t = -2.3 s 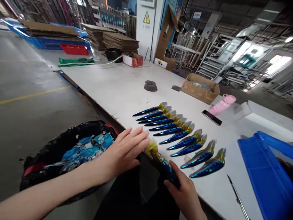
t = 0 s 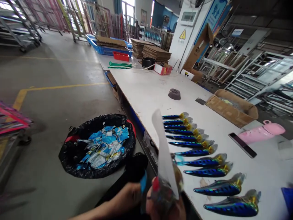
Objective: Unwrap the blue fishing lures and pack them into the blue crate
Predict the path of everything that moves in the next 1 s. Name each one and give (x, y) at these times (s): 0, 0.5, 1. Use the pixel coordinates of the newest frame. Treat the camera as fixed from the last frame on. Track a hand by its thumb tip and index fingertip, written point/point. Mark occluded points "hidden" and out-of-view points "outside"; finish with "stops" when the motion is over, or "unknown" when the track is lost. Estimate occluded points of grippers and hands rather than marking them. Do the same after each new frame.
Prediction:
blue fishing lure: (164, 189) (162, 162) (161, 170)
right hand: (162, 192)/(149, 182) (159, 176)/(165, 161) (155, 188)/(165, 169)

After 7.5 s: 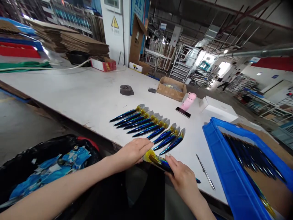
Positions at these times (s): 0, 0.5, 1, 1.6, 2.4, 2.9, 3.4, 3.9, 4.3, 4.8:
blue fishing lure: (163, 164) (161, 160) (158, 169) (150, 152) (148, 160) (146, 162) (145, 164) (143, 171) (146, 173) (139, 183)
blue protective film: hidden (144, 146) (138, 148) hidden hidden hidden hidden hidden hidden hidden
left hand: (139, 157)/(153, 145) (145, 147)/(142, 151) (135, 154)/(129, 163) unknown
right hand: (170, 170)/(164, 157) (165, 169)/(163, 156) (170, 172)/(155, 174) (150, 162)/(154, 149) (147, 169)/(152, 157) (149, 170)/(149, 159) (150, 170)/(148, 162) (147, 171)/(142, 165) (153, 167)/(140, 173) (144, 176)/(130, 180)

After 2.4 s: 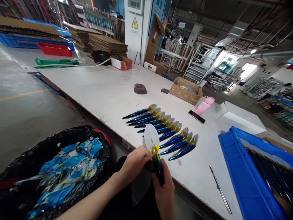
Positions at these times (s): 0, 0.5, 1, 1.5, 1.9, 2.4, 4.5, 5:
blue fishing lure: (157, 164) (155, 167) (154, 168) (152, 177) (156, 179) (148, 188) (198, 165) (191, 181)
left hand: (148, 155)/(148, 160) (148, 154)/(148, 159) (147, 155)/(143, 160) (145, 160)/(142, 164) (142, 164)/(139, 168) (140, 155)/(141, 157) (173, 157)/(169, 156) (182, 154)/(179, 154)
right hand: (155, 174)/(161, 161) (157, 175)/(159, 164) (158, 175)/(157, 166) (156, 177)/(150, 169) (162, 173)/(149, 177) (152, 180)/(137, 182) (200, 180)/(214, 171) (194, 195)/(196, 177)

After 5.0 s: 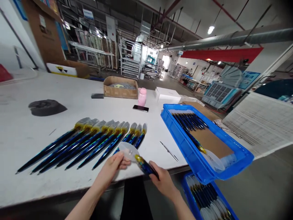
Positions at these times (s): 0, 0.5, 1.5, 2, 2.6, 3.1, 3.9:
blue fishing lure: (146, 167) (163, 153) (159, 149) stops
blue fishing lure: (139, 141) (138, 142) (135, 162) (129, 177) (129, 181) (130, 213) (97, 190)
blue protective film: hidden hidden hidden hidden (108, 178) (83, 208) (58, 195)
left hand: (127, 154)/(129, 155) (134, 156)/(137, 147) unknown
right hand: (152, 176)/(150, 161) (163, 149)/(162, 146) (125, 175)/(128, 154) (126, 191)/(125, 174) (126, 195)/(125, 178) (123, 219)/outside (100, 197)/(97, 182)

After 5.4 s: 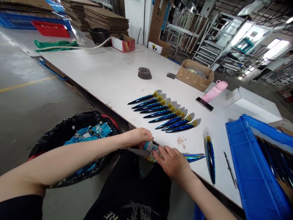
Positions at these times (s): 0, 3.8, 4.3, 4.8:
blue fishing lure: (183, 128) hidden hidden (151, 155)
left hand: (156, 140)/(150, 143) (146, 148)/(152, 144) unknown

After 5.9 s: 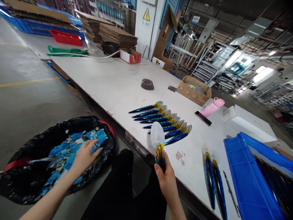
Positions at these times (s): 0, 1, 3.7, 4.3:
blue fishing lure: (161, 159) (163, 164) (197, 153) (197, 153)
blue fishing lure: (178, 137) (178, 137) (186, 148) (155, 163)
left hand: (101, 148)/(99, 142) (147, 147)/(151, 144) (71, 139)/(72, 139) (136, 154)/(149, 136)
right hand: (156, 163)/(160, 150) (160, 170)/(157, 152) (188, 146)/(188, 135) (159, 171)/(157, 155)

